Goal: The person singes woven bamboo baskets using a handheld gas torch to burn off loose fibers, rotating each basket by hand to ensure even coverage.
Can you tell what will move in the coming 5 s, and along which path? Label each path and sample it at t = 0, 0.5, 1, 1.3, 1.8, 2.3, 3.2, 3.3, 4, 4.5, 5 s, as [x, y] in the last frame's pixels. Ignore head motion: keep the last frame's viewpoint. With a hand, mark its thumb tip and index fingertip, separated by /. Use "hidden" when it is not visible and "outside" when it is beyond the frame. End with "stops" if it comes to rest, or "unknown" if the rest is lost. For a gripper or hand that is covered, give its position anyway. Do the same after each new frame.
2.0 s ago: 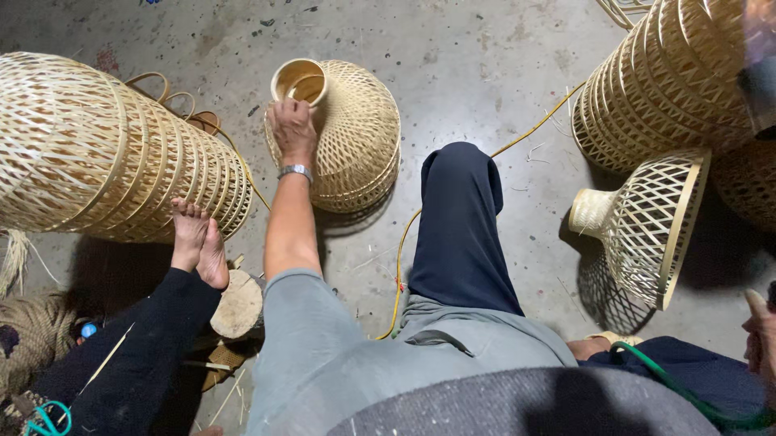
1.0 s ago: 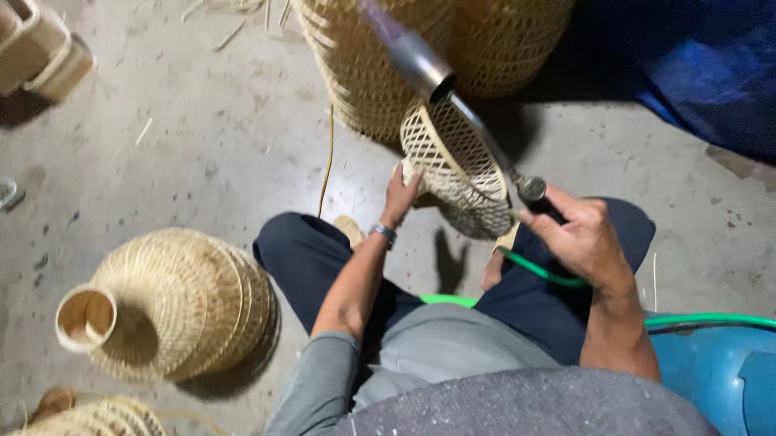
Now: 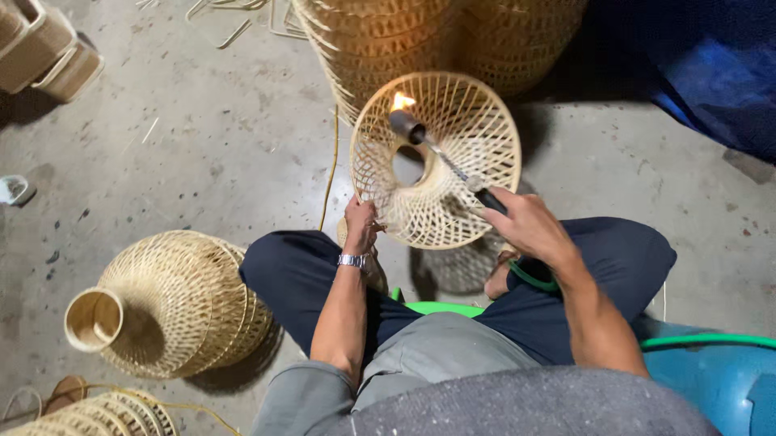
gas torch with green hose: [445, 160] [412, 143] [471, 113] [494, 114] [495, 117] [478, 136] [421, 173] [432, 136] [426, 140] [408, 143] [419, 125]
open-weave bamboo basket with neck: [434, 161] [419, 158] [386, 140] [364, 128] [316, 107] [258, 87] [258, 85] [267, 81] [354, 61] [375, 60] [384, 63]
left hand: [370, 201]/[371, 184] [363, 216]/[355, 188] [337, 214]/[319, 183] [315, 214]/[294, 184] [277, 208]/[250, 176] [260, 200]/[218, 173] [266, 195]/[227, 169] [263, 193]/[227, 165] [292, 173]/[265, 137] [309, 171]/[293, 136] [324, 178]/[311, 145]
right hand: [486, 210]/[490, 193] [448, 198]/[451, 174] [487, 170]/[495, 149] [510, 175]/[522, 166] [522, 183]/[527, 176] [515, 197]/[521, 192] [470, 213]/[467, 198] [471, 204]/[469, 190] [478, 205]/[476, 194] [462, 217]/[451, 206] [462, 205]/[450, 188]

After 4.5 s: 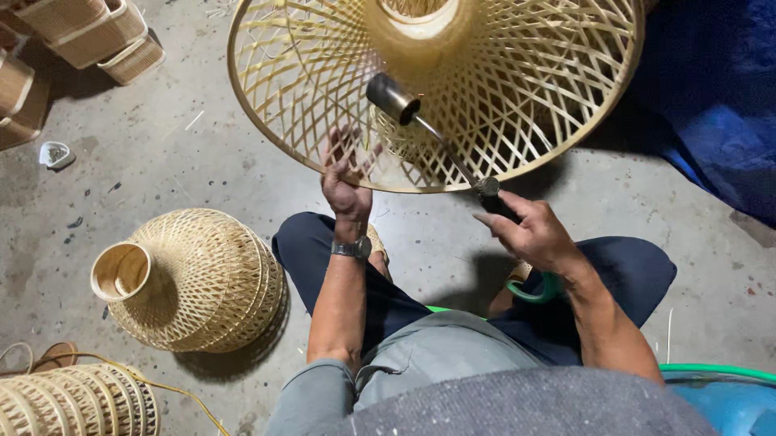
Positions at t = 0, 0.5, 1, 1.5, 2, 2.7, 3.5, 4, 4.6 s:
gas torch with green hose: [446, 148] [460, 132] [456, 143] [471, 93] [553, 104] [559, 163] [546, 184] [557, 165] [588, 122]
open-weave bamboo basket with neck: [430, 67] [438, 70] [428, 68] [424, 71] [394, 79] [332, 92] [353, 85] [335, 74] [370, 113]
left hand: [344, 165]/[333, 130] [357, 173]/[349, 141] [350, 178]/[334, 148] [347, 179]/[335, 153] [314, 168]/[311, 147] [211, 73]/[222, 53] [245, 35]/[260, 10] [226, 79]/[234, 60] [308, 144]/[314, 135]
right hand: [488, 223]/[478, 212] [491, 211]/[481, 195] [487, 216]/[491, 194] [487, 187]/[488, 161] [553, 193]/[554, 186] [612, 230]/[607, 244] [601, 243]/[595, 254] [599, 232]/[595, 247] [592, 220]/[597, 226]

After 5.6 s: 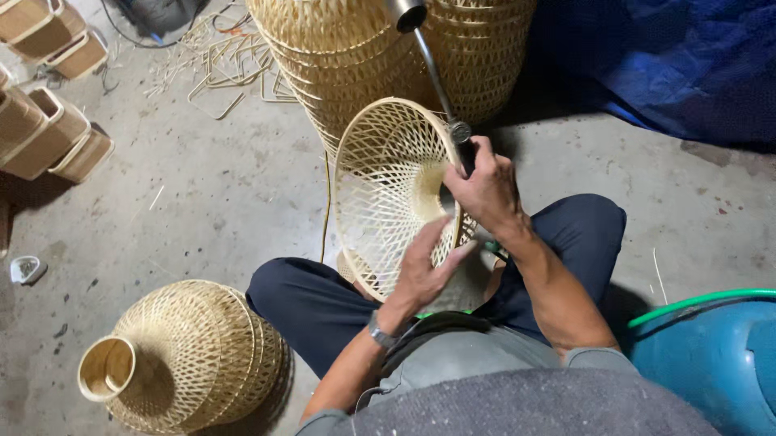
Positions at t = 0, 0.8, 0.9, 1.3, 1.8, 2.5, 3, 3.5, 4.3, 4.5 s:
gas torch with green hose: [436, 82] [463, 144] [467, 138] [456, 150] [454, 129] [459, 139] [468, 124] [462, 132] [466, 114] [468, 110]
open-weave bamboo basket with neck: [404, 197] [381, 183] [372, 177] [350, 166] [340, 165] [311, 164] [294, 152] [272, 157] [225, 145] [217, 137]
left hand: [456, 248]/[444, 223] [329, 179]/[336, 184] [321, 177]/[325, 183] [284, 172]/[287, 176] [268, 168]/[272, 173] [199, 182]/[209, 184] [177, 191]/[189, 193] [142, 211]/[161, 217] [152, 238]/[157, 216] [164, 235]/[173, 220]
right hand: [449, 164]/[466, 144] [509, 188]/[518, 176] [509, 184]/[516, 172] [506, 190]/[508, 175] [502, 186]/[499, 171] [520, 183]/[511, 169] [527, 176]/[517, 158] [541, 180]/[519, 163] [542, 165]/[530, 162] [531, 169]/[526, 165]

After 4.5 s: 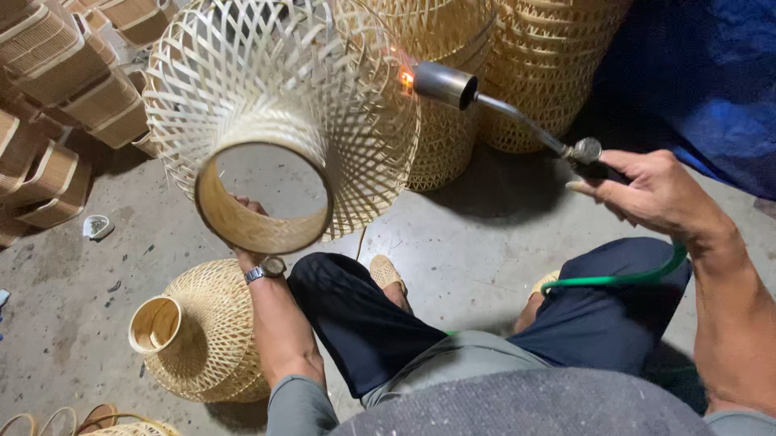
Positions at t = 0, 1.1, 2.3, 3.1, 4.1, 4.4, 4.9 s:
gas torch with green hose: [527, 125] [493, 150] [442, 147] [385, 186] [420, 103] [439, 97] [510, 99]
open-weave bamboo basket with neck: [281, 124] [277, 67] [258, 77] [261, 81] [265, 101] [259, 108] [248, 114]
left hand: [220, 206]/[231, 193] [176, 136]/[201, 147] [166, 138]/[184, 138] [231, 158]/[244, 156] [226, 191]/[229, 189] [197, 194]/[202, 196] [139, 190]/[159, 188]
right hand: [585, 191]/[580, 187] [550, 206]/[544, 203] [493, 217]/[488, 191] [451, 233]/[436, 209] [458, 152]/[475, 160] [497, 143]/[509, 155] [581, 144]/[589, 157]

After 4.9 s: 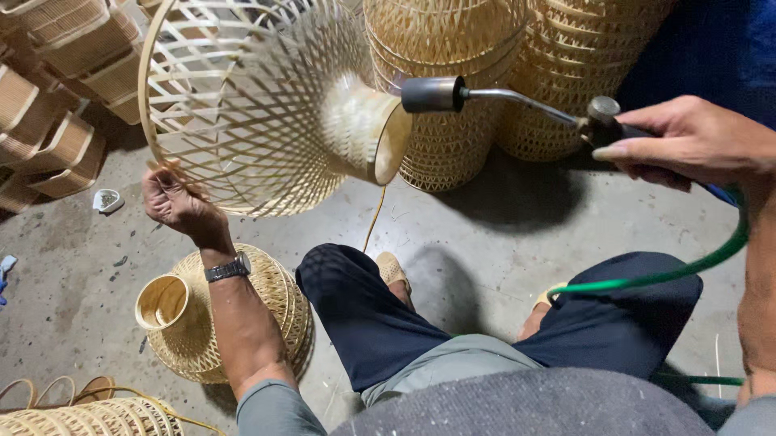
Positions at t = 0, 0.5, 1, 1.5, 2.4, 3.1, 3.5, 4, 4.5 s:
gas torch with green hose: [533, 104] [542, 98] [494, 111] [458, 132] [437, 115] [374, 148] [399, 49] [375, 43] [390, 85]
open-weave bamboo basket with neck: [269, 103] [285, 100] [280, 99] [263, 99] [293, 94] [315, 89] [326, 90] [313, 95] [199, 172]
left hand: [158, 171]/[177, 170] [189, 177]/[208, 177] [202, 170]/[220, 168] [202, 164]/[223, 165] [281, 157]/[280, 153] [344, 202]/[347, 184] [347, 218]/[355, 199] [349, 218]/[354, 197] [231, 212]/[234, 211]
right hand: [603, 154]/[610, 167] [618, 156]/[599, 155] [568, 168]/[550, 159] [522, 176]/[509, 168] [503, 182]/[480, 168] [442, 170]/[438, 152] [457, 106]/[464, 93] [422, 85]/[413, 70] [444, 149]/[447, 128]

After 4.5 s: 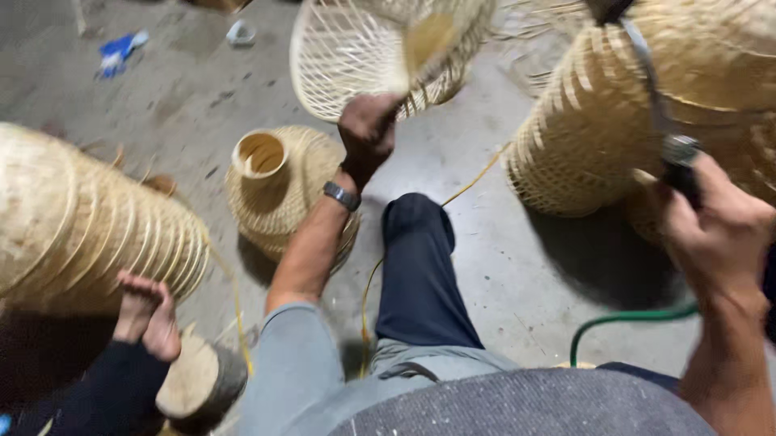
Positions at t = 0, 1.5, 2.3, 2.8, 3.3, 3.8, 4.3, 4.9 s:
gas torch with green hose: [651, 85] [488, 139] [336, 159] [426, 141] [718, 198] outside outside outside
open-weave bamboo basket with neck: [388, 51] [294, 177] [297, 167] [282, 165] [305, 161] [301, 176] [284, 199] [283, 205]
left hand: [386, 108]/[391, 108] [271, 237]/[271, 233] [285, 236]/[287, 236] [280, 182]/[260, 172] [284, 143]/[286, 143] [307, 141]/[302, 129] [285, 150]/[282, 157] [282, 153]/[282, 158]
right hand: [650, 186]/[674, 168] [531, 206]/[532, 174] [369, 188]/[382, 181] [462, 189]/[465, 170] [701, 294]/[705, 293] [766, 352]/[761, 359] [752, 389]/[772, 373] [761, 425]/[775, 414]

